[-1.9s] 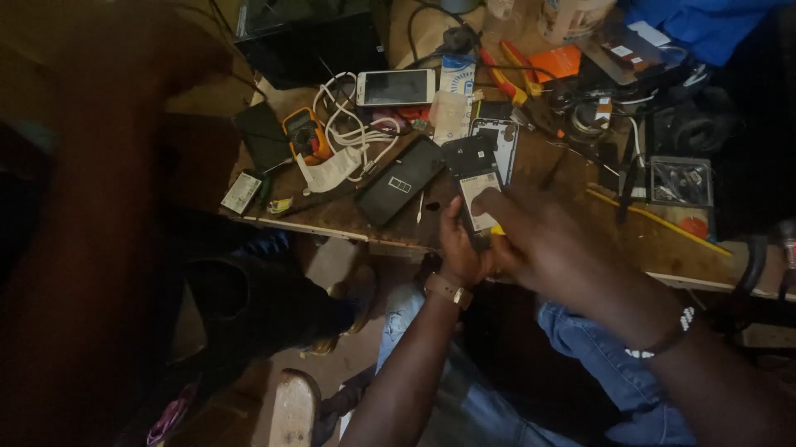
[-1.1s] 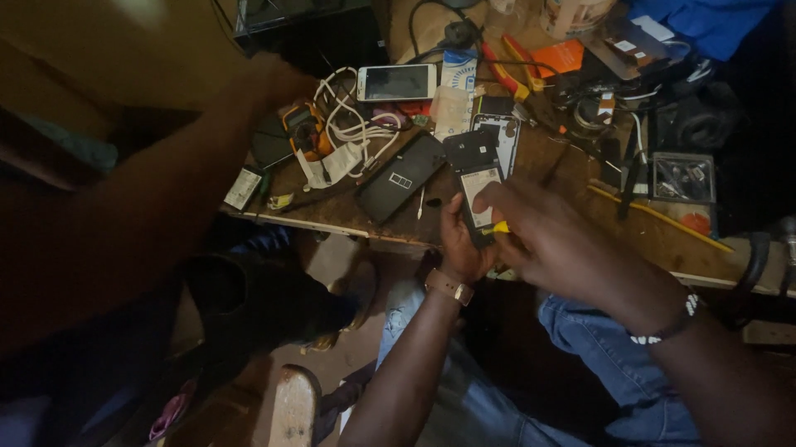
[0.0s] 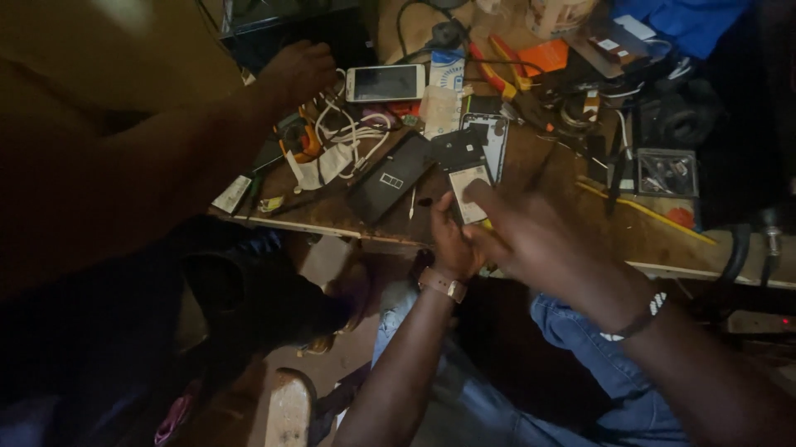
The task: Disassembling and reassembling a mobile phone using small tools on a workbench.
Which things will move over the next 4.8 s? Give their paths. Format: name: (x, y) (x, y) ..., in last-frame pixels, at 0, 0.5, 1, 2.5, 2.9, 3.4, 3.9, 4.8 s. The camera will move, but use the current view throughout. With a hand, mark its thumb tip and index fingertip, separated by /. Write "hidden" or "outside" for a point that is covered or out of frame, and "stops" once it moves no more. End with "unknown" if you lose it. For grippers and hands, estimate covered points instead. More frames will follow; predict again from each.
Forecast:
opened black phone with white battery label: (466, 185) (467, 180) (469, 185) (473, 176) (467, 185) (380, 264) (353, 278) (349, 272)
yellow and black screwdriver: (488, 223) (486, 224) (485, 225) (486, 220) (530, 179) (468, 201) (367, 219) (446, 245)
black phone back cover with SIM tray: (392, 178) (392, 178) (392, 178) (392, 178) (392, 178) (392, 178) (392, 171) (450, 182)
left hand: (448, 190)/(473, 198) (459, 199)/(469, 184) (447, 191)/(467, 202) (444, 185)/(457, 185) (453, 176)/(474, 185) (354, 270)/(397, 251) (330, 282)/(367, 266) (327, 277)/(360, 255)
right hand: (479, 241)/(465, 205) (484, 239)/(471, 209) (477, 241)/(467, 211) (474, 232)/(463, 209) (541, 185)/(520, 174) (482, 210)/(471, 211) (364, 227)/(377, 216) (462, 235)/(448, 234)

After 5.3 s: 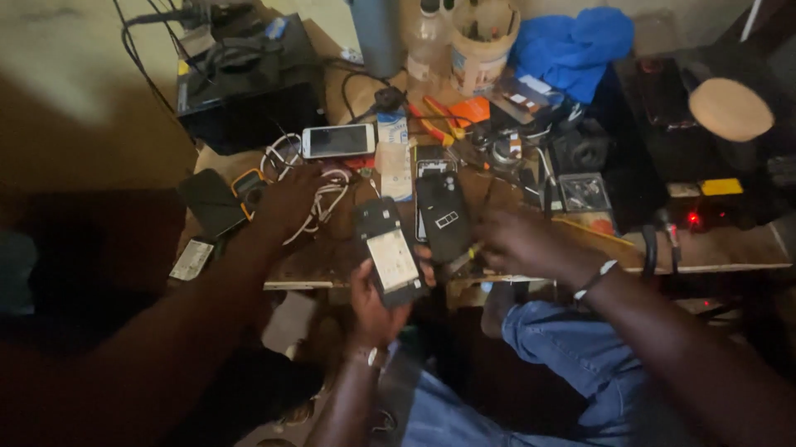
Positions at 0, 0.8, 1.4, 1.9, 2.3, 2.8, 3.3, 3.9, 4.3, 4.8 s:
opened black phone with white battery label: (389, 252) (375, 215) (378, 210) (381, 209) (386, 209) stops
yellow and black screwdriver: (470, 255) (473, 224) (464, 233) (474, 216) (463, 226) (460, 229) stops
left hand: (366, 260)/(408, 242) (354, 223)/(396, 205) (347, 215)/(393, 193) (355, 220)/(405, 202) stops
right hand: (473, 266)/(479, 251) (469, 232)/(463, 221) (466, 240)/(455, 228) (472, 222)/(470, 216) (463, 236)/(460, 227) (459, 236)/(456, 229) stops

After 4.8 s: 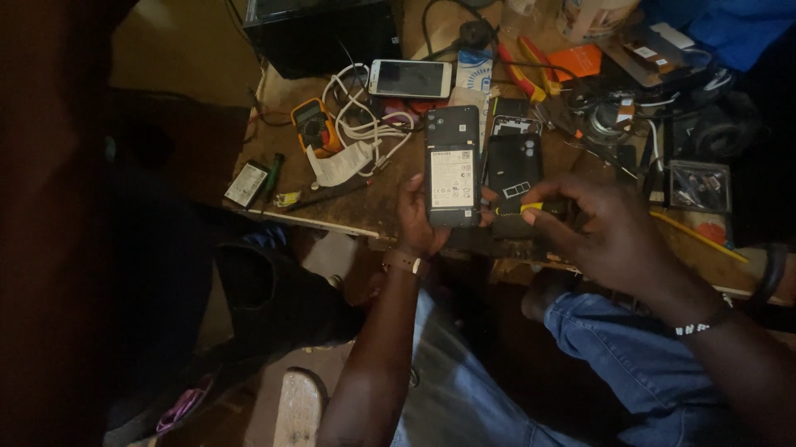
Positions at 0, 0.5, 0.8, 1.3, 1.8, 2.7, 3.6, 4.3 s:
yellow and black screwdriver: (532, 207) (533, 207) (533, 206) (526, 215) (518, 226) (516, 210) stops
left hand: (419, 174)/(473, 166) (418, 173)/(475, 167) (419, 172)/(475, 168) (423, 175)/(478, 166) (429, 179)/(478, 171) (434, 179)/(459, 175) (430, 171)/(470, 174) (431, 176)/(460, 172)
right hand: (529, 216)/(528, 202) (529, 218)/(525, 204) (532, 217)/(529, 202) (527, 228)/(520, 205) (518, 240)/(490, 195) (515, 223)/(516, 203) (501, 225)/(496, 204) (501, 226)/(495, 201)

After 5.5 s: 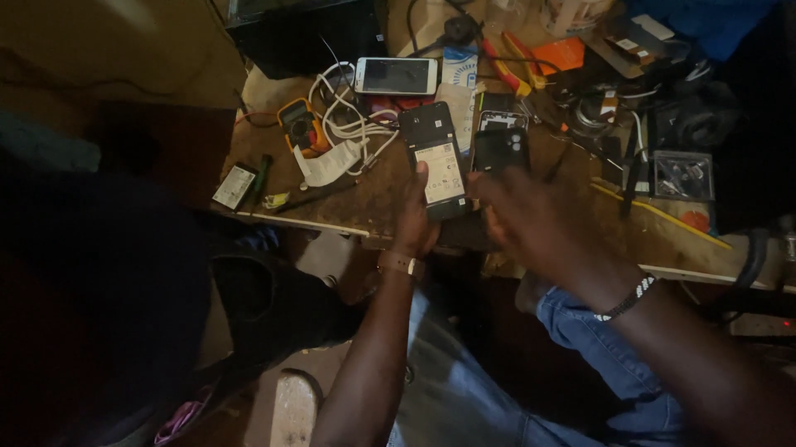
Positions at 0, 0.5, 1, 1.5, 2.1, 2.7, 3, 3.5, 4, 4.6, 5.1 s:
yellow and black screwdriver: hidden hidden (567, 183) (548, 203) (545, 203) (555, 192) (575, 184) (521, 207) (523, 208) (534, 201) (532, 206)
left hand: (425, 157)/(449, 157) (427, 164)/(444, 156) (408, 159)/(437, 150) (408, 159)/(442, 149) (393, 162)/(454, 153) (393, 163)/(451, 149) (392, 169)/(430, 147) (413, 172)/(440, 164) (420, 198)/(418, 180) (415, 176)/(462, 157) (415, 176)/(463, 159)
right hand: (493, 220)/(470, 186) (482, 212)/(465, 182) (543, 196)/(542, 143) (530, 205)/(530, 166) (529, 206)/(526, 162) (544, 195)/(536, 151) (565, 169)/(565, 169) (512, 222)/(503, 195) (513, 221)/(508, 205) (529, 208)/(518, 197) (526, 213)/(517, 200)

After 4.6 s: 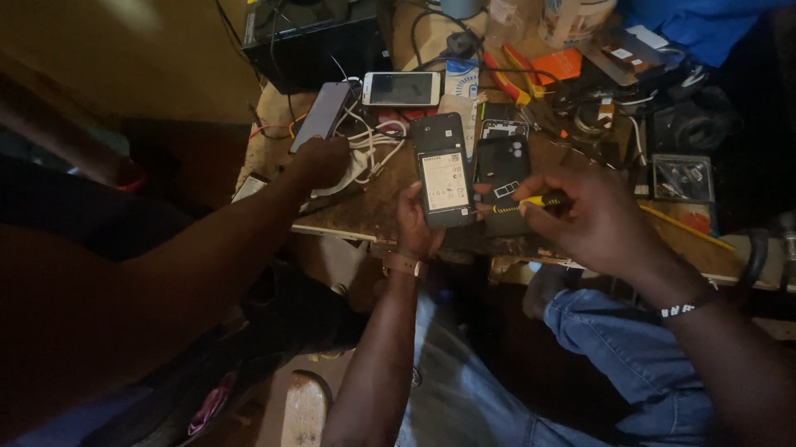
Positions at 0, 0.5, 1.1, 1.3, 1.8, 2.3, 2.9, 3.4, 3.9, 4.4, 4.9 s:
yellow and black screwdriver: (531, 202) (529, 207) (503, 217) (502, 218) (498, 219) (552, 173) (538, 180) (538, 182) (536, 184) (536, 187) (544, 181)
left hand: (419, 182)/(464, 164) (419, 183)/(465, 165) (426, 180)/(446, 172) (424, 179)/(450, 171) (428, 179)/(448, 172) (445, 207)/(474, 160) (443, 205)/(480, 168) (450, 205)/(478, 169) (452, 206)/(486, 172) (455, 210)/(487, 177) (415, 172)/(466, 154)
right hand: (526, 209)/(516, 199) (523, 214)/(514, 202) (494, 228)/(482, 217) (491, 223)/(480, 213) (488, 227)/(478, 215) (543, 175)/(540, 167) (530, 180)/(526, 176) (531, 185)/(527, 178) (532, 187)/(527, 179) (529, 188)/(528, 174) (541, 185)/(534, 173)

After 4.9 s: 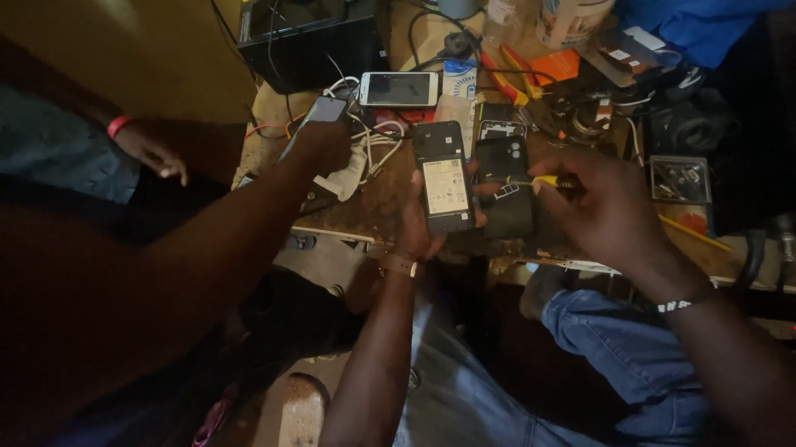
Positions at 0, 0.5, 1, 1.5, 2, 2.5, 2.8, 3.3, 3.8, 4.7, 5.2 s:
opened black phone with white battery label: (444, 178) (448, 175) (448, 175) (445, 174) (444, 174) (444, 172) (445, 171) (440, 170) (438, 170) (432, 166) (437, 171)
yellow and black screwdriver: (545, 181) (514, 216) (505, 220) (500, 221) (495, 228) (475, 227) (466, 227) (467, 224) (473, 229) (470, 223) (468, 220)
right hand: (542, 186)/(534, 174) (510, 229)/(498, 215) (499, 231)/(483, 217) (497, 237)/(480, 217) (497, 243)/(476, 223) (510, 253)/(476, 235) (462, 236)/(456, 202) (472, 233)/(466, 211) (465, 238)/(446, 209) (453, 233)/(444, 196) (445, 226)/(434, 182)

